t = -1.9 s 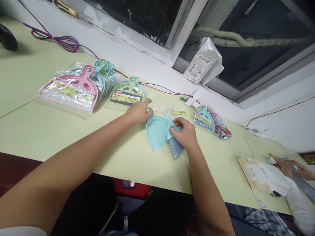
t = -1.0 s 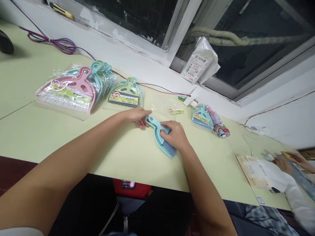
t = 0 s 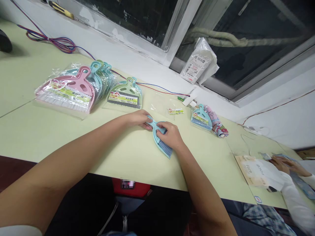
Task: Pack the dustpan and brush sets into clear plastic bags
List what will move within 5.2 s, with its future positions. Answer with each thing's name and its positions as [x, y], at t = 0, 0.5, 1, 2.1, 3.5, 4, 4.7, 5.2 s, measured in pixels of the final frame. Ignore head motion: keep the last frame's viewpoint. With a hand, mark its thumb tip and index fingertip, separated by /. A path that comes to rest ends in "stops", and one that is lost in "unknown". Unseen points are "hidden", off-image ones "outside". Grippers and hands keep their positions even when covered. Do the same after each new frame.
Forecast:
light blue dustpan: [159, 140] [168, 119] [184, 114] [189, 122] [174, 119] [174, 119] [170, 117] [169, 115]
light blue hand brush: [161, 140] [170, 119] [185, 115] [190, 122] [176, 120] [177, 120] [172, 118] [171, 115]
clear plastic bag: [158, 109] [158, 109] [158, 109] [162, 115] [157, 118] [156, 119] [154, 119] [156, 117]
left hand: [155, 124]/[154, 123] [155, 107]/[154, 108] [153, 119]/[154, 117] [157, 118]/[156, 115] [147, 111]/[153, 102] [154, 111]/[154, 102] [152, 107]/[149, 104] [151, 105]/[150, 106]
right hand: [159, 131]/[156, 126] [179, 117]/[178, 117] [192, 117]/[192, 114] [199, 120]/[200, 120] [185, 118]/[184, 118] [185, 119]/[184, 118] [183, 117]/[182, 118] [185, 116]/[184, 116]

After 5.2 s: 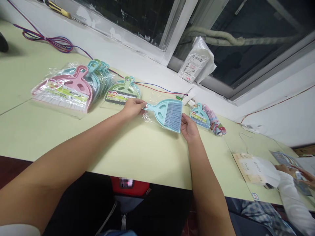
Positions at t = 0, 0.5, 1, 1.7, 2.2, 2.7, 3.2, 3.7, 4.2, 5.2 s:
light blue dustpan: [166, 113] [165, 113] [166, 122] [160, 111] [159, 110] [148, 105] [146, 104] [147, 105] [150, 112] [152, 114]
light blue hand brush: [168, 114] [167, 113] [167, 122] [162, 112] [161, 111] [150, 105] [148, 105] [149, 105] [152, 112] [153, 114]
clear plastic bag: [154, 115] [155, 115] [158, 122] [162, 114] [163, 113] [152, 107] [150, 107] [151, 107] [154, 115] [154, 116]
colorful label card: [173, 110] [173, 110] [173, 110] [173, 110] [173, 110] [173, 110] [174, 116] [174, 114] [181, 115] [165, 119]
left hand: [149, 104]/[148, 105] [147, 102]/[146, 103] [150, 105]/[149, 106] [141, 98]/[143, 100] [140, 96]/[141, 98] [131, 91]/[132, 93] [130, 91]/[131, 93] [130, 92]/[131, 94] [134, 97]/[135, 99] [136, 99]/[136, 102]
right hand: [183, 115]/[182, 115] [182, 115]/[184, 115] [185, 114]/[184, 116] [176, 123]/[175, 121] [178, 120]/[178, 121] [168, 120]/[168, 113] [168, 121]/[170, 119] [177, 117]/[175, 115] [188, 117]/[185, 110] [168, 121]/[169, 116]

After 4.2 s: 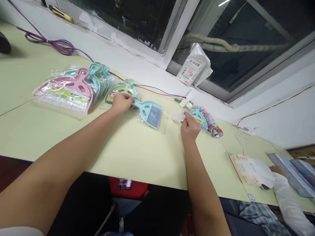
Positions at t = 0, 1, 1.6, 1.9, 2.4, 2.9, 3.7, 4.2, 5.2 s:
light blue dustpan: [150, 113] [151, 115] [151, 117] [151, 117] [152, 117] [151, 117] [151, 117] [152, 118] [156, 120]
light blue hand brush: [151, 114] [152, 116] [152, 117] [152, 118] [153, 118] [153, 117] [153, 118] [154, 118] [159, 122]
clear plastic bag: [153, 117] [153, 118] [154, 120] [154, 120] [154, 120] [154, 120] [154, 120] [155, 120] [161, 125]
colorful label card: [179, 117] [164, 121] [167, 122] [168, 122] [170, 123] [170, 123] stops
left hand: [134, 99]/[135, 101] [136, 101]/[136, 104] [135, 103]/[135, 107] [135, 104]/[134, 108] [135, 104]/[134, 108] [135, 104]/[134, 108] [136, 104]/[135, 107] [136, 104]/[135, 108] [160, 117]/[157, 114]
right hand: [186, 119]/[183, 112] [167, 122]/[168, 118] [170, 123]/[173, 121] [171, 125]/[173, 122] [172, 125]/[173, 123] [173, 124]/[174, 123] [172, 122]/[174, 122] stops

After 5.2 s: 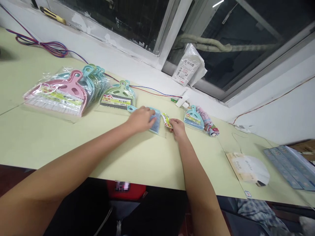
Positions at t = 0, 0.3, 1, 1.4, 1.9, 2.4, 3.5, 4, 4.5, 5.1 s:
light blue dustpan: [152, 121] [145, 115] [144, 114] [143, 114] [143, 114] [144, 115] [148, 119] stops
light blue hand brush: [155, 123] [144, 115] [143, 114] [142, 114] [142, 114] [143, 114] [149, 120] stops
clear plastic bag: [157, 126] [155, 129] [157, 129] [157, 129] [157, 130] [158, 131] [150, 122] stops
colorful label card: [167, 121] [167, 122] [172, 116] [169, 122] [166, 126] [164, 125] [160, 122] [157, 122] [152, 120] [152, 120]
left hand: [155, 117]/[153, 115] [164, 123]/[160, 115] [162, 119]/[162, 116] [161, 118]/[162, 117] [161, 119]/[162, 118] [162, 120]/[162, 119] [132, 105]/[131, 105] [131, 106]/[131, 105] [129, 104]/[128, 102] [130, 108]/[131, 108]
right hand: [169, 120]/[170, 120] [169, 121]/[170, 120] [175, 119]/[176, 118] [173, 123]/[173, 122] [167, 124]/[166, 124] [164, 121]/[164, 120] [163, 122]/[164, 122] [160, 121]/[161, 121] [156, 122]/[158, 121] [157, 122]/[158, 121]

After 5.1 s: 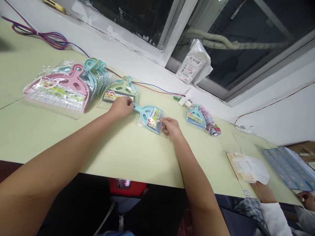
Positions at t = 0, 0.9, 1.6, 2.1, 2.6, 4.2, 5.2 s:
light blue dustpan: [150, 117] [150, 117] [150, 118] [151, 119] [152, 120] hidden [196, 119]
light blue hand brush: [151, 117] [151, 117] [151, 118] [152, 119] [153, 120] hidden [196, 120]
clear plastic bag: [152, 119] [152, 120] [152, 120] [154, 121] [155, 123] hidden [196, 122]
colorful label card: [155, 118] [154, 118] [154, 118] [155, 119] [156, 121] hidden [197, 123]
left hand: [133, 105]/[134, 105] [133, 105]/[134, 106] [133, 106]/[134, 106] [134, 107]/[134, 111] [136, 108]/[136, 110] [143, 112]/[143, 116] [137, 109]/[137, 109]
right hand: [160, 120]/[161, 120] [160, 118]/[161, 117] [161, 119]/[160, 119] [169, 121]/[171, 125] [172, 125]/[173, 128] unknown

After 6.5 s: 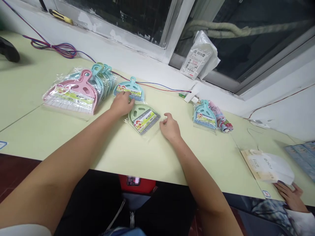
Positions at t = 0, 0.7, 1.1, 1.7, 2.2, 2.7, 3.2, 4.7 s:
green dustpan and brush set: [143, 118] [149, 116] [154, 114] [158, 112] [158, 113] [178, 108] [168, 111] [155, 129]
clear plastic bag: [145, 121] [149, 118] [153, 115] [153, 112] [148, 110] [142, 103] [142, 102] [136, 101]
colorful label card: [145, 121] [153, 118] [158, 116] [161, 114] [161, 115] [180, 111] [172, 115] [174, 111]
left hand: [135, 99]/[133, 94] [133, 97]/[132, 105] [141, 98]/[139, 100] [143, 109]/[143, 97] [140, 105]/[138, 95] [125, 101]/[122, 90] [140, 111]/[142, 107] [153, 108]/[151, 113]
right hand: [162, 122]/[164, 115] [163, 116]/[163, 121] [165, 115]/[166, 115] [168, 113]/[169, 114] [166, 114]/[168, 113] [183, 112]/[186, 111] [176, 115]/[176, 113] [155, 122]/[155, 117]

